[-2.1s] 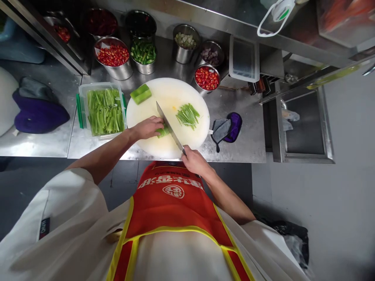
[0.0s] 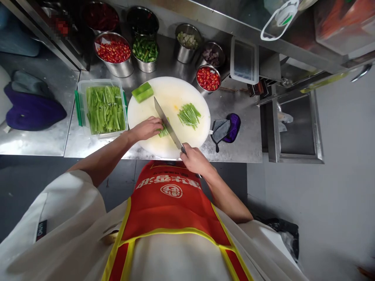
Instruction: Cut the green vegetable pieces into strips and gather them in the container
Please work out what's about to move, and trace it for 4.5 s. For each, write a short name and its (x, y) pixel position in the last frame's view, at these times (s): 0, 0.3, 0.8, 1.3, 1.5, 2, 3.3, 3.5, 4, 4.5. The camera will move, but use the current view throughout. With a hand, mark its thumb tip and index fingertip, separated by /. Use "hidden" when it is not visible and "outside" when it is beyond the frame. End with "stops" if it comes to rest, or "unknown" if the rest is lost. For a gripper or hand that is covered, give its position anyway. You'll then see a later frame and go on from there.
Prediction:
steel cleaver with black handle: (168, 126) (167, 126) (166, 126) (165, 127) (165, 127) (164, 129) (160, 129) (162, 130) (160, 128) (189, 120)
right hand: (181, 153)/(180, 152) (181, 153)/(179, 152) (180, 153)/(179, 153) (178, 153)/(176, 153) (179, 154)/(178, 154) (177, 154)/(176, 154) (176, 156)/(174, 155) (175, 156)/(174, 155) (174, 154)/(173, 155) (194, 160)/(192, 139)

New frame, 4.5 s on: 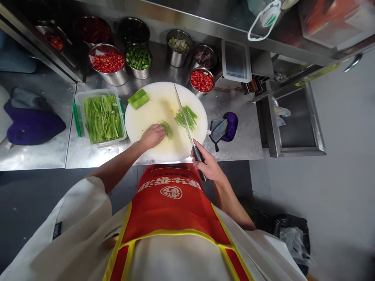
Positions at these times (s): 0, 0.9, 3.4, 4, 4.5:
steel cleaver with black handle: (186, 123) (172, 136) (112, 116) (142, 126) (147, 126)
pile of green vegetable strips: (186, 118) (190, 117) (87, 94) (106, 109) hidden
small bunch of green vegetable slices: (166, 129) (181, 122) hidden hidden hidden
left hand: (166, 134)/(167, 137) (183, 122)/(178, 122) (101, 106)/(88, 101) (101, 104)/(90, 101) unknown
right hand: (194, 162)/(190, 141) (190, 164)/(177, 153) (122, 131)/(127, 131) (159, 151)/(160, 152) (163, 153)/(163, 155)

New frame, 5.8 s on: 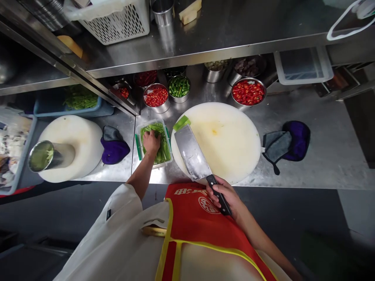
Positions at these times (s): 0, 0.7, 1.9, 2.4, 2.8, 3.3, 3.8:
steel cleaver with black handle: (194, 155) (197, 153) (225, 156) (245, 159) (248, 149) (245, 143) (220, 150)
green vegetable block: (184, 125) (184, 125) (184, 125) (188, 123) (191, 126) (215, 151) (212, 150)
left hand: (160, 136)/(155, 133) (163, 136)/(161, 129) (164, 144)/(161, 136) (184, 129)/(183, 119) (185, 132)/(181, 126) (206, 152)/(211, 148) (206, 159)/(207, 155)
right hand: (212, 185)/(210, 185) (215, 186)/(213, 185) (239, 192)/(238, 191) (258, 192)/(255, 191) (268, 182)/(265, 181) (261, 172)/(254, 162) (249, 170)/(238, 163)

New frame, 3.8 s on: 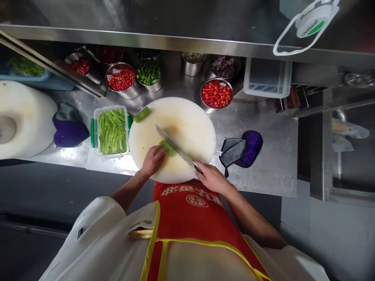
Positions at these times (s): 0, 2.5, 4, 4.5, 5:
steel cleaver with black handle: (177, 148) (255, 160) outside (347, 161) (263, 157)
green vegetable block: (168, 148) hidden hidden (234, 154) (190, 163)
right hand: (196, 171)/(190, 163) (249, 197)/(252, 172) outside (339, 184)/(331, 167) unknown

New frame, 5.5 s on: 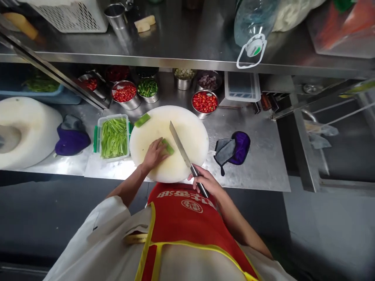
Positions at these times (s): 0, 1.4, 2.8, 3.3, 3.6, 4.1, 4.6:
steel cleaver with black handle: (183, 151) (178, 157) (172, 149) (172, 147) (174, 151) (172, 149) (171, 149)
right hand: (194, 178)/(188, 163) (195, 183)/(191, 178) (186, 174)/(186, 172) (187, 175)/(186, 172) (188, 176)/(187, 174) (187, 174)/(185, 171) (186, 173)/(185, 170)

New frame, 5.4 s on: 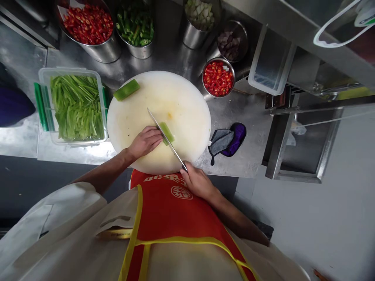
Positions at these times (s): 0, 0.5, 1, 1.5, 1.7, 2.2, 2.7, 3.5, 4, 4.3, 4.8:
steel cleaver with black handle: (167, 139) (166, 137) (165, 139) (165, 136) (165, 136) (167, 140) (168, 130) (158, 157) (170, 185) (179, 184) (187, 177)
left hand: (163, 141)/(165, 140) (162, 141)/(164, 141) (162, 141)/(165, 140) (161, 141)/(163, 141) (161, 141)/(163, 141) (161, 141)/(165, 140) (162, 140)/(165, 139) (157, 143)/(162, 138) (155, 140)/(166, 123) (157, 136)/(164, 127) (154, 139)/(158, 132)
right hand: (182, 173)/(180, 167) (182, 172)/(180, 166) (180, 170)/(179, 165) (182, 171)/(180, 165) (182, 172)/(180, 166) (181, 173)/(180, 169) (187, 177)/(180, 161) (173, 185)/(162, 173) (199, 221)/(185, 209) (205, 225)/(190, 210) (196, 218)/(194, 197)

